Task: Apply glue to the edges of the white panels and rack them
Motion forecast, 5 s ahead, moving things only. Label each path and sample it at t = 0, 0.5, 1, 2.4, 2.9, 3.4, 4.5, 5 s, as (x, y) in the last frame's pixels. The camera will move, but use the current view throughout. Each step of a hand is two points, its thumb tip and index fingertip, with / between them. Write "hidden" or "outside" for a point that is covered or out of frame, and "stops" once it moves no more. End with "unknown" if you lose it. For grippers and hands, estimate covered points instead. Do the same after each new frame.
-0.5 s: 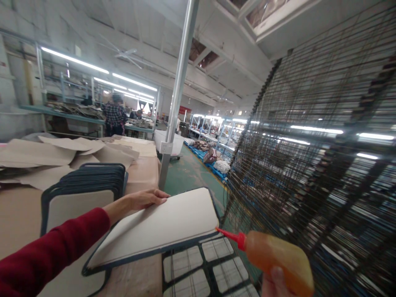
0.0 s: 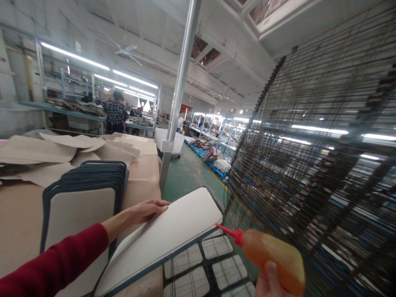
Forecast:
glue squeeze bottle with red nozzle: (270, 257) (260, 252) (252, 249) (238, 250) hidden hidden (241, 219) (225, 234)
white panel with dark trim: (162, 238) (163, 240) (166, 240) (169, 231) (175, 223) (169, 221) (177, 223) (174, 227)
left hand: (170, 209)/(177, 210) (170, 212)/(176, 213) (170, 211)/(175, 212) (173, 203)/(173, 204) (176, 198)/(174, 199) (173, 193)/(173, 194) (176, 206)/(186, 203) (171, 213)/(184, 206)
right hand: (266, 259)/(276, 256) (252, 254)/(263, 257) (248, 255)/(256, 248) (233, 258)/(241, 254) unknown

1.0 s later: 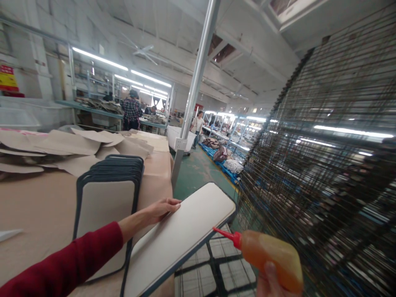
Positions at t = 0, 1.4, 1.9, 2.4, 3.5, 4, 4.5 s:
glue squeeze bottle with red nozzle: (269, 256) (252, 254) hidden hidden (257, 223) (239, 237) (233, 234)
white panel with dark trim: (181, 235) (184, 227) (188, 220) (183, 217) (191, 220) (189, 224) (184, 217)
left hand: (185, 207)/(189, 209) (188, 200)/(187, 201) (190, 195)/(188, 196) (187, 190)/(187, 191) (191, 204)/(200, 201) (186, 210)/(198, 204) (181, 205)/(191, 198)
right hand: (264, 261)/(273, 255) (247, 262)/(255, 259) unknown

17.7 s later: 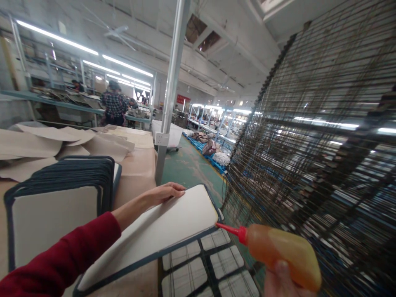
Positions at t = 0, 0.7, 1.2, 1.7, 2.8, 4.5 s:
glue squeeze bottle with red nozzle: (282, 253) (261, 238) (245, 230) (234, 227) (230, 225) (231, 243)
white panel with dark trim: (155, 233) (154, 240) (150, 236) (143, 236) (148, 233) (161, 220)
left hand: (187, 195)/(190, 198) (180, 195)/(179, 198) (173, 191)/(170, 194) (167, 187)/(164, 190) (171, 183)/(166, 185) (164, 182)/(166, 182)
right hand: (271, 257)/(282, 262) (253, 244)/(263, 241) (239, 231)/(249, 232) (224, 233)/(231, 228) (224, 230)/(230, 225) (225, 251)/(229, 249)

